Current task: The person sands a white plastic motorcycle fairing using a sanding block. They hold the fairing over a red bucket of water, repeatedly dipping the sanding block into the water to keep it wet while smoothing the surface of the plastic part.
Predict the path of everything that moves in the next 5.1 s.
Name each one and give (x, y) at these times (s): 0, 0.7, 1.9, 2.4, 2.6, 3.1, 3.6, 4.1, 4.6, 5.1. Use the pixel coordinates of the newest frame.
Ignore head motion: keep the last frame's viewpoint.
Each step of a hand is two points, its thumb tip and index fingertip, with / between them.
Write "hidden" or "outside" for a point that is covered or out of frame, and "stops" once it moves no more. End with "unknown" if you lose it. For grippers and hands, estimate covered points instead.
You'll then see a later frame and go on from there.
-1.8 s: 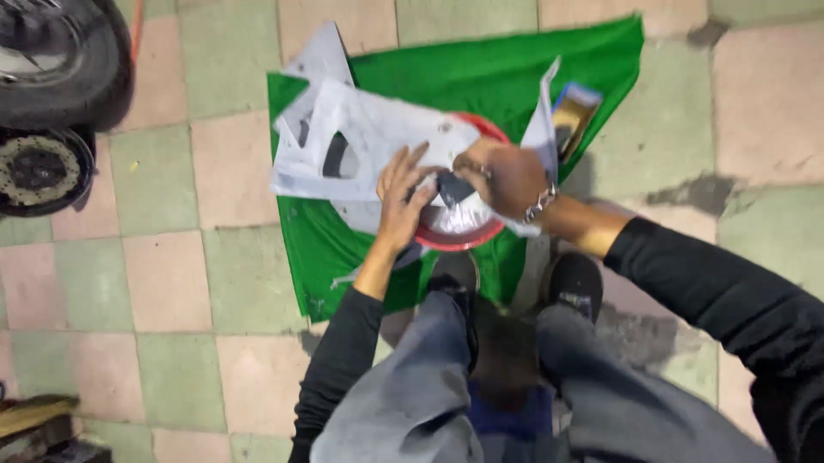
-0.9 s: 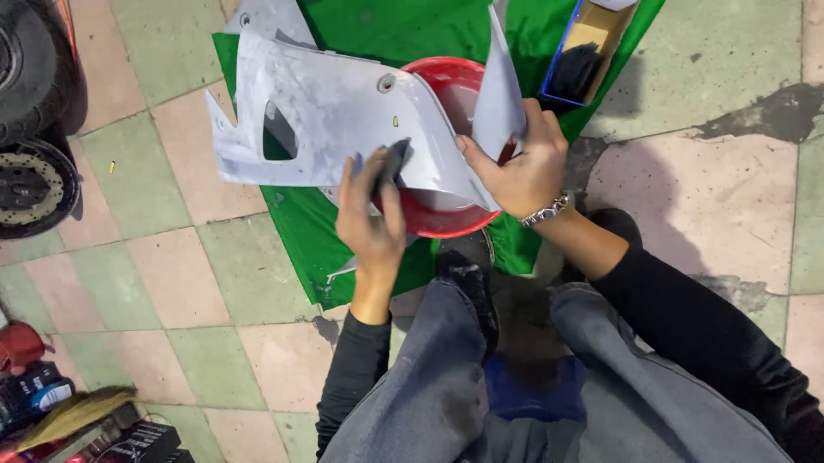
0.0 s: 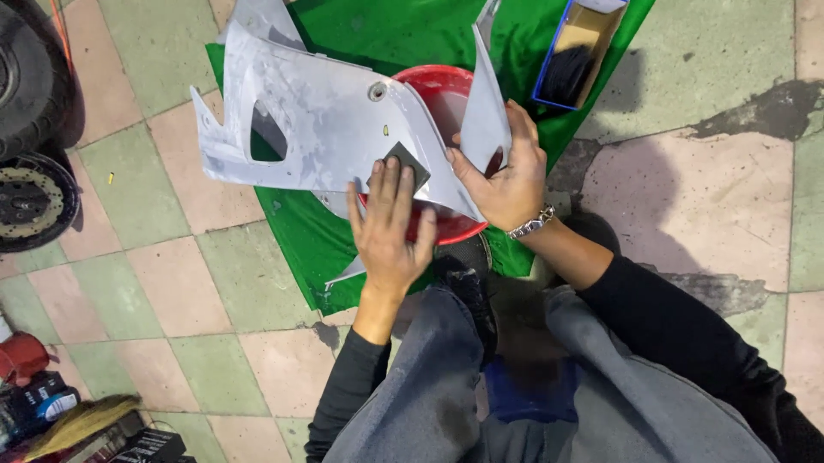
dark gray sanding block: (404, 170) (412, 193) (417, 212) (416, 200) (416, 207) (413, 202) (415, 210) (389, 225) (398, 221) (407, 216)
left hand: (432, 208)/(413, 167) (430, 194)/(382, 204) (428, 197)/(421, 212) (421, 186)/(420, 209) (424, 192)/(419, 210) (422, 190)/(416, 205) (427, 201)/(421, 212) (415, 221)/(409, 214) (435, 210)/(429, 200) (441, 204)/(438, 196)
right hand: (449, 153)/(487, 119) (451, 150)/(486, 121) (447, 153)/(445, 116) (449, 149)/(429, 144) stops

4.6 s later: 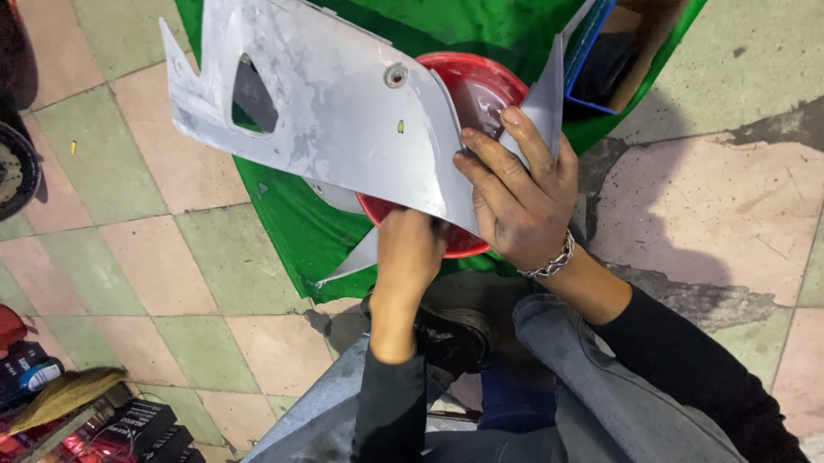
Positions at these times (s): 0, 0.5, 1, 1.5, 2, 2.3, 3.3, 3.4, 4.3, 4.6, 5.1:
white plastic motorcycle fairing: (360, 116) (364, 119) (359, 114) (347, 103) (355, 108) (354, 103) (351, 107) (351, 107) (352, 110) (348, 110) (345, 103)
dark gray sanding block: (411, 234) (420, 230) (428, 226) (429, 220) (430, 220) (434, 225) (436, 223) (458, 247) (457, 246) (453, 245) (444, 245)
left hand: (455, 221)/(448, 208) (464, 217)/(461, 208) (459, 224)/(434, 219) (457, 224)/(439, 209) (447, 207)/(425, 205) (459, 216)/(440, 212) (449, 211)/(439, 218) (489, 237)/(470, 239) (476, 233)/(460, 242) (473, 234)/(458, 240) (464, 233)/(451, 232)
right hand: (475, 163)/(455, 158) (477, 163)/(457, 158) (470, 166)/(453, 159) (484, 167)/(555, 119) (490, 146)/(495, 158) (487, 144)/(493, 157) (478, 148)/(487, 161) (478, 149)/(486, 162) (474, 155)/(482, 167) (473, 154)/(479, 170) (482, 142)/(484, 165)

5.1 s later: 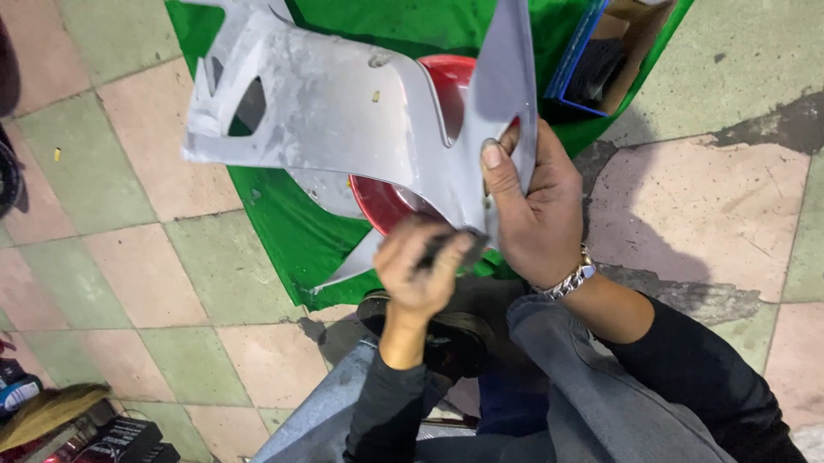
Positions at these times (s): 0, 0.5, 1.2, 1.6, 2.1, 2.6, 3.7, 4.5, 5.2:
white plastic motorcycle fairing: (350, 105) (354, 99) (360, 96) (362, 120) (423, 199) (315, 170) (265, 157) (272, 145) (331, 70)
white plastic motorcycle fairing: (326, 190) (326, 190) (326, 190) (326, 190) (326, 190) (271, 199) (219, 214) (229, 200) (293, 168)
dark gray sanding block: (455, 247) (438, 226) (452, 227) (400, 222) (416, 281) (339, 295) stops
left hand: (469, 233)/(456, 233) (446, 204)/(438, 209) (459, 213)/(449, 215) (411, 187)/(405, 185) (414, 273)/(420, 261) (342, 254)/(350, 248) (264, 283)/(288, 282) (266, 283)/(288, 283) (349, 259)/(368, 257)
right hand: (490, 143)/(491, 165) (494, 140)/(495, 166) (499, 134)/(500, 160) (508, 134)/(508, 139) (446, 179)/(448, 193) (404, 216)/(406, 210) (345, 217)/(345, 210) (356, 214)/(357, 193) (455, 114)/(461, 122)

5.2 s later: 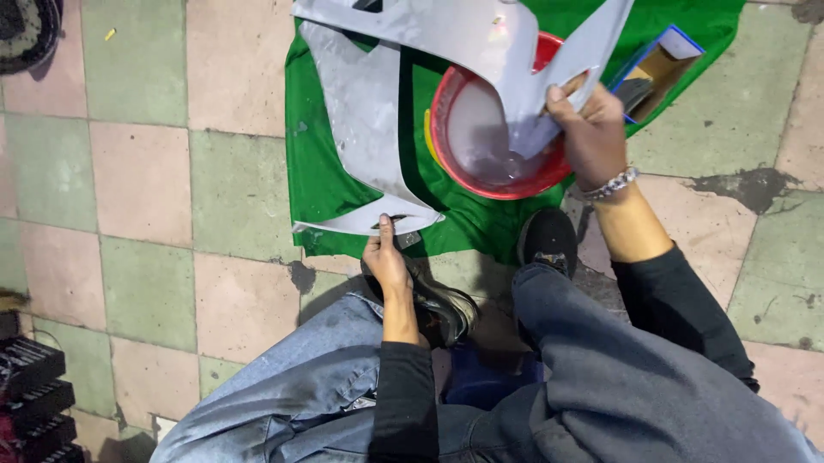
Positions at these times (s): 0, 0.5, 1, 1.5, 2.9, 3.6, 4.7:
white plastic motorcycle fairing: (470, 28) (465, 22) (473, 15) (478, 12) (494, 14) (481, 27) (478, 29)
white plastic motorcycle fairing: (364, 122) (425, 102) stops
dark gray sanding block: (408, 239) (434, 221) (456, 183) (483, 139) (503, 113) (506, 162) (504, 156)
left hand: (382, 221)/(397, 227) (432, 224)/(430, 213) (488, 158)/(483, 146) (488, 140)/(481, 131) (505, 111)/(496, 116) (512, 162)/(502, 160) (517, 160)/(505, 161)
right hand: (553, 93)/(554, 102) (548, 108)/(546, 104) (537, 123)/(550, 116) (548, 127)/(556, 107) (540, 129)/(545, 126) (541, 136)/(545, 135) (535, 148)/(528, 149)

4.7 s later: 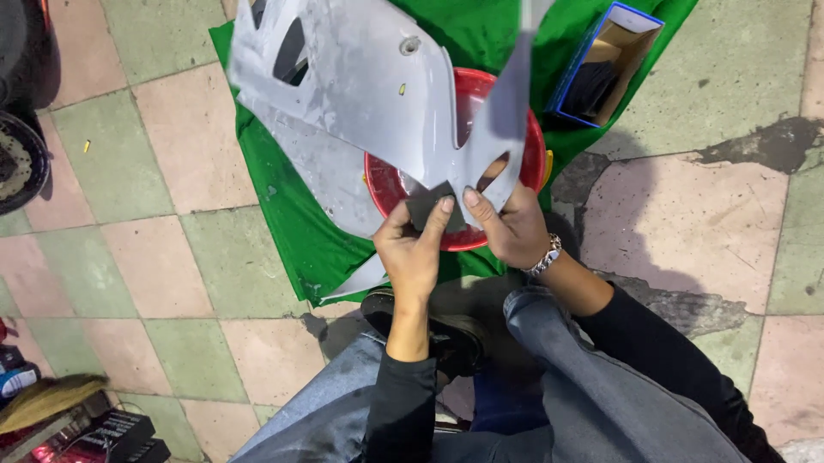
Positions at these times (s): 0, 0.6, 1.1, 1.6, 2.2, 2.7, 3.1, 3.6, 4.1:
white plastic motorcycle fairing: (371, 87) (349, 110) (363, 116) (361, 122) stops
dark gray sanding block: (435, 208) (412, 201) (428, 208) (429, 217) (423, 198) (421, 196) (421, 203) (421, 209) (422, 221)
left hand: (455, 203)/(444, 205) (417, 191)/(421, 218) (428, 191)/(426, 200) (425, 196)/(424, 208) (417, 179)/(419, 195) (413, 181)/(418, 194) (416, 185)/(418, 198) (418, 187)/(422, 198) (429, 200)/(425, 211)
right hand: (467, 190)/(463, 189) (451, 208)/(451, 178) (461, 206)/(468, 179) (446, 200)/(469, 205) (446, 206)/(464, 210) (445, 206)/(461, 210) (449, 205)/(470, 216) (450, 207)/(466, 209) (446, 198)/(476, 212)

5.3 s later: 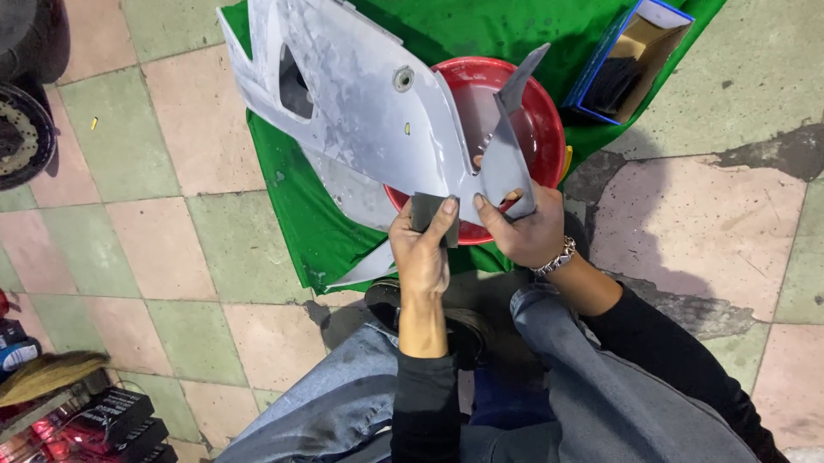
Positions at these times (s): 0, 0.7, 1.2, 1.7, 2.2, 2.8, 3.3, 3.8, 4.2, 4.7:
white plastic motorcycle fairing: (375, 113) (373, 119) (369, 124) (374, 114) (379, 111) (389, 112) (395, 133) (396, 132) (399, 128) (402, 129)
dark gray sanding block: (435, 219) (436, 210) (418, 211) (411, 162) (426, 178) (432, 174) (429, 174) (438, 178) (440, 172) (453, 188)
left hand: (452, 199)/(441, 209) (443, 185)/(439, 204) (426, 201)/(418, 222) (471, 201)/(432, 155) (486, 229)/(459, 182) (454, 210)/(455, 186) (452, 208)/(455, 192) (461, 213)/(465, 200) (460, 209)/(464, 190) (471, 212)/(473, 198)
right hand: (458, 189)/(493, 209) (461, 195)/(493, 216) (481, 203)/(512, 220) (486, 194)/(512, 210) (488, 187)/(515, 204) (488, 181)/(511, 176) (493, 184)/(512, 170) (493, 187)/(510, 181) (496, 183)/(513, 168) (496, 182)/(516, 172)

